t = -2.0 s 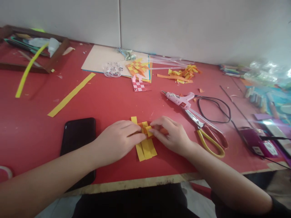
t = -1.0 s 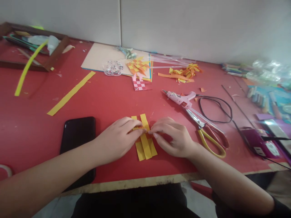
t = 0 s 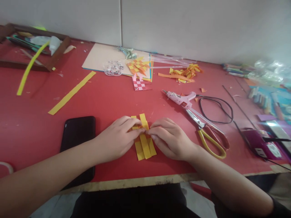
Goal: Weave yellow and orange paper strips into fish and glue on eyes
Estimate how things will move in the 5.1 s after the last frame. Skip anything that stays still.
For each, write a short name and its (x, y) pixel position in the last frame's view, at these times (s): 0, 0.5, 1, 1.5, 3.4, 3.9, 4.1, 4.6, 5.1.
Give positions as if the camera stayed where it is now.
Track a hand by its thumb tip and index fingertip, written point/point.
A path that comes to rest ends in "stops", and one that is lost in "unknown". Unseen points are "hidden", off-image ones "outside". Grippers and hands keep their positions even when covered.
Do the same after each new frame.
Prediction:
pink hot glue gun: (181, 99) (181, 99) (181, 99) (181, 99) hidden hidden hidden (169, 140) (167, 136)
left hand: (135, 134)/(143, 131) (135, 135)/(145, 130) (136, 134)/(145, 130) (135, 134)/(145, 130) (133, 132)/(142, 130) (132, 130)/(141, 129) (130, 130)/(142, 129) (132, 133)/(142, 130) (134, 134)/(142, 130)
right hand: (156, 135)/(147, 136) (172, 115)/(169, 116) (159, 136)/(160, 134) (159, 133)/(157, 134) unknown

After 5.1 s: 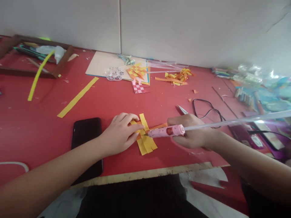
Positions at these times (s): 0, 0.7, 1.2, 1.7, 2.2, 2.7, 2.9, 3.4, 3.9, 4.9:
pink hot glue gun: (166, 131) (154, 129) (156, 127) (173, 111) (184, 101) stops
left hand: (136, 132)/(143, 129) (135, 132)/(141, 131) (136, 132)/(143, 130) (137, 131)/(141, 126) (139, 135)/(139, 127) (136, 133)/(139, 129) (137, 132)/(137, 132) (136, 132)/(138, 132) (137, 132)/(144, 132) (135, 131)/(141, 132)
right hand: (173, 132)/(180, 132) (165, 125)/(172, 124) (164, 124)/(169, 123) unknown

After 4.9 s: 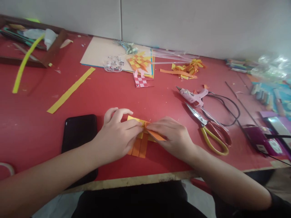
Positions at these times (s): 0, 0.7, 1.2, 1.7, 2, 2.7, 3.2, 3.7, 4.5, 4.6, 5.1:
left hand: (135, 131)/(141, 131) (138, 131)/(143, 129) (137, 131)/(142, 129) (137, 131)/(144, 128) (133, 133)/(144, 129) (135, 134)/(143, 131) (136, 134)/(144, 131) (138, 128)/(131, 110) (134, 123)/(132, 106) stops
right hand: (150, 131)/(144, 129) (151, 134)/(146, 133) (151, 135)/(146, 137) (142, 163)/(146, 139) (157, 173)/(147, 140) (154, 134)/(151, 140) (153, 132)/(148, 134) (149, 134)/(147, 134) (166, 131)/(163, 112) (172, 124)/(172, 103) (202, 96)/(189, 91)

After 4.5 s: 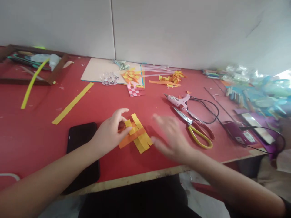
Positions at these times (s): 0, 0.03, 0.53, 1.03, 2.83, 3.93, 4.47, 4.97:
pink hot glue gun: (178, 101) (178, 101) (177, 102) (187, 112) (163, 128) (153, 135) (151, 133) (142, 131)
right hand: (158, 131)/(154, 115) (162, 124)/(160, 107) (187, 100)/(176, 97) (180, 112)/(176, 108) (176, 128)/(178, 131) (163, 132)/(165, 138) (166, 133)/(168, 136) (162, 129)/(165, 133)

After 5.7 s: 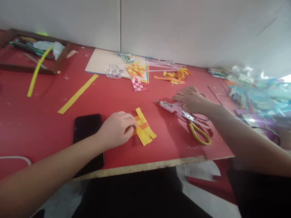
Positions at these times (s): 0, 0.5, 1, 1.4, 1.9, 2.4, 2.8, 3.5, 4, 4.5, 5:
left hand: (131, 125)/(135, 129) (134, 128)/(138, 129) (135, 130)/(137, 131) (135, 131)/(139, 130) (135, 129)/(141, 127) (136, 130)/(141, 129) (136, 134)/(143, 128) (136, 136)/(142, 126) (137, 137)/(143, 128) (138, 137)/(144, 127) (139, 138)/(145, 125)
right hand: (185, 102)/(173, 102) (177, 115)/(164, 107) (160, 136)/(150, 133) (161, 134)/(149, 132) (145, 115)/(139, 99) (144, 116)/(139, 101) (149, 116)/(142, 119) (154, 129)/(146, 129) (153, 129)/(146, 129) (153, 134)/(146, 132) (154, 139)/(146, 126)

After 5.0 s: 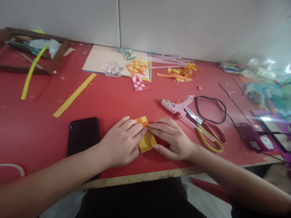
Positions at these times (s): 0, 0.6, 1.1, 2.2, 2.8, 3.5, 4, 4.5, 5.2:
yellow and orange woven paper fish: (145, 133) (145, 133) (142, 132) (146, 124) (155, 134) (144, 131) (142, 132) (144, 118) (147, 113)
left hand: (139, 144)/(146, 129) (136, 131)/(145, 120) (137, 125)/(136, 113) (144, 116)/(137, 112) (147, 130)/(139, 128) (145, 123)/(142, 117) (143, 118)/(139, 124) (146, 120)/(137, 107) (146, 121)/(139, 110)
right hand: (155, 146)/(147, 131) (152, 143)/(148, 132) (150, 136)/(148, 135) (159, 112)/(165, 117) (179, 141)/(174, 130) (153, 117)/(153, 121) (149, 121)/(147, 118) (154, 110)/(153, 113) (150, 116)/(144, 115)

